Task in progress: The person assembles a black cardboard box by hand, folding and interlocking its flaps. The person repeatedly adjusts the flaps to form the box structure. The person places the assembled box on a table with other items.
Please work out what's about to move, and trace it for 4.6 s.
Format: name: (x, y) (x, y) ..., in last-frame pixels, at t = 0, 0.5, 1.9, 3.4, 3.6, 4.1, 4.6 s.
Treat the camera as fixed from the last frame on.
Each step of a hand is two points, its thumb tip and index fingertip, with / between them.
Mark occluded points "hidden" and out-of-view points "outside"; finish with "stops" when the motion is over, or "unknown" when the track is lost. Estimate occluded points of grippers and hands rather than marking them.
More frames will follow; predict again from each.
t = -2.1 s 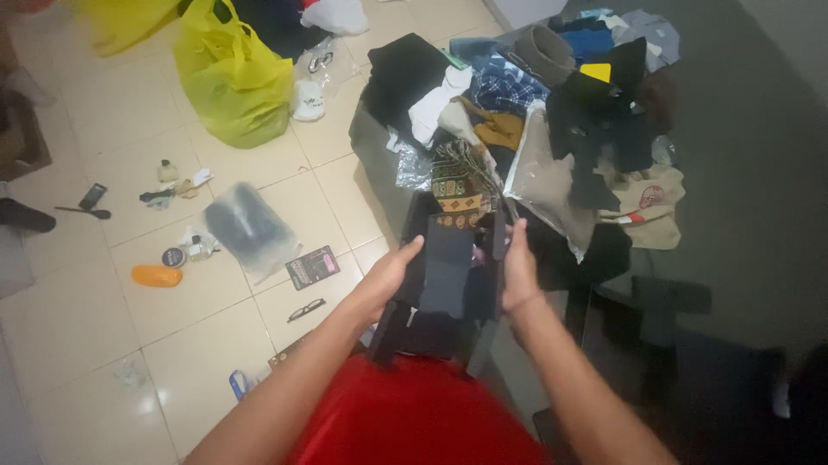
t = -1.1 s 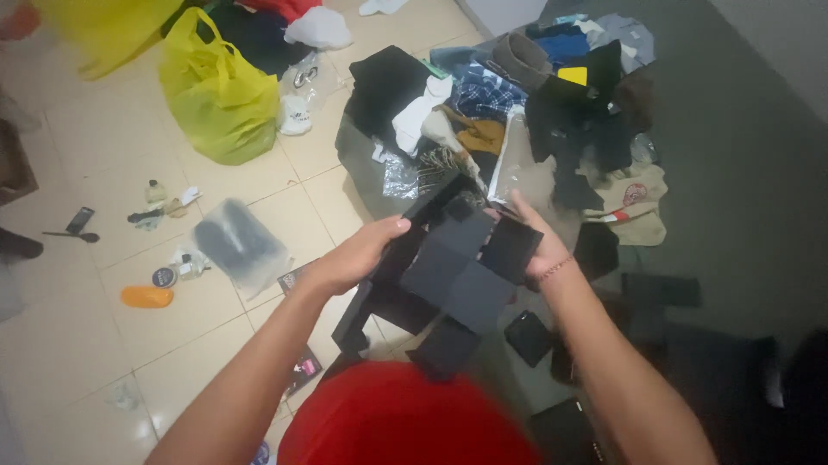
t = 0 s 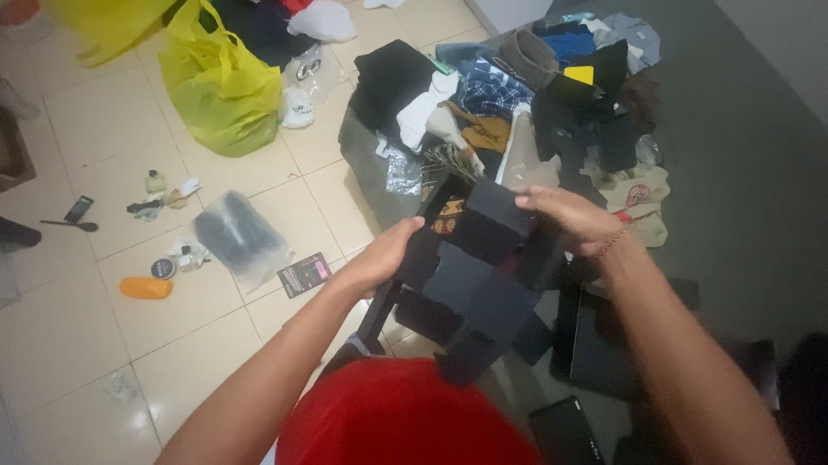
black cardboard box: (466, 278) (465, 277) (469, 271) (461, 280) (460, 277) (456, 266) (479, 244)
left hand: (414, 220)/(428, 231) (424, 233)/(432, 231) (451, 260)/(427, 197) (437, 267)/(429, 197) (441, 268)/(434, 202) (438, 230)/(426, 176) (480, 299)/(439, 180)
right hand: (518, 202)/(511, 202) (501, 223)/(496, 196) (536, 240)/(531, 210) (500, 260)/(506, 228) (493, 259)/(506, 225) (479, 223)/(487, 196) (551, 205)/(565, 155)

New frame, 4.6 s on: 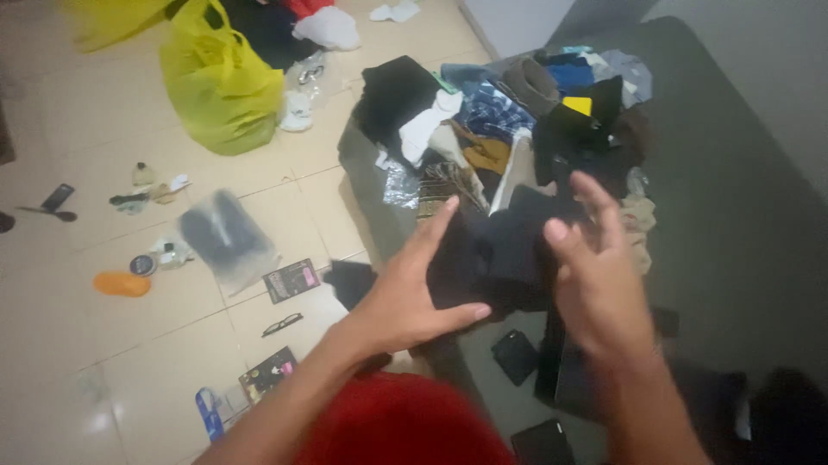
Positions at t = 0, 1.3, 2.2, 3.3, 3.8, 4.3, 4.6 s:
black cardboard box: (485, 258) (480, 268) (451, 255) (450, 240) (428, 259) (407, 282) (406, 273)
left hand: (484, 312)/(449, 195) (473, 316)/(502, 202) (429, 202)/(428, 141) (439, 176)/(427, 144) (407, 215)/(399, 165) (378, 242)/(378, 190) (399, 260)/(402, 188)
right hand: (557, 224)/(571, 178) (495, 228)/(491, 207) (505, 221)/(523, 175) (503, 190)/(490, 198) (448, 242)/(499, 181) (428, 290)/(467, 202) (428, 286)/(478, 199)

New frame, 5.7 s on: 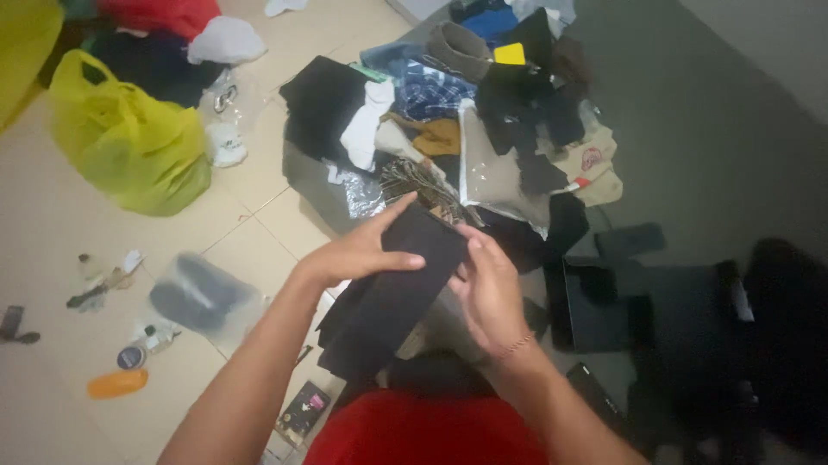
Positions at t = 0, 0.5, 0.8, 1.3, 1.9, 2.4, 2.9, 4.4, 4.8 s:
black cardboard box: (388, 291) (443, 184) (460, 155) (446, 146) (448, 135) (442, 138) (447, 139) (442, 139) (435, 145)
left hand: (421, 267)/(410, 191) (480, 151)/(481, 146) (498, 140)/(493, 149) (480, 169)/(470, 177) (479, 161)/(472, 173) (469, 167)/(465, 175) (474, 162)/(471, 172) (477, 170)/(475, 180) (473, 174)/(470, 181)
right hand: (475, 241)/(456, 226) (508, 194)/(514, 156) (487, 178)/(519, 129) (475, 180)/(511, 159) (482, 175)/(491, 170) (483, 178)/(487, 174) (482, 180)/(495, 170) (494, 177)/(489, 176) (493, 176)/(485, 173)

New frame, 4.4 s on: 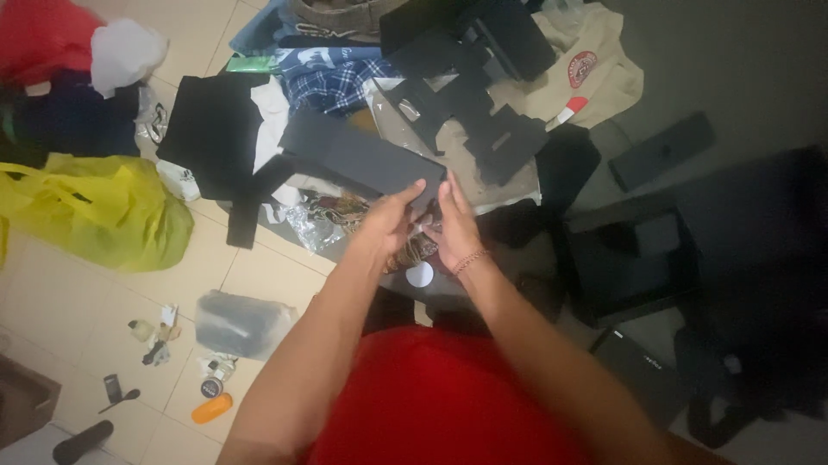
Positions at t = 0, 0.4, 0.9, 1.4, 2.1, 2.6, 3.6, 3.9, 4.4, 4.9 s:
black cardboard box: (362, 158) (360, 167) (362, 160) (352, 160) (322, 185) (359, 158) (363, 124) (400, 120) (403, 155) (404, 137)
left hand: (422, 181)/(428, 187) (422, 181)/(424, 184) (425, 178)/(432, 180) (401, 167)/(417, 176) (358, 129)/(374, 133) (368, 143)/(377, 135) (432, 238)/(425, 231) (415, 230)/(416, 225) (372, 178)/(367, 183) (415, 182)/(396, 174)
right hand: (445, 184)/(446, 169) (446, 179)/(440, 166) (442, 189)/(444, 167) (418, 195)/(423, 163) (394, 178)/(400, 140) (396, 162)/(383, 150) (447, 228)/(427, 191) (463, 194)/(480, 159) (441, 218)/(452, 188) (442, 191)/(451, 161)

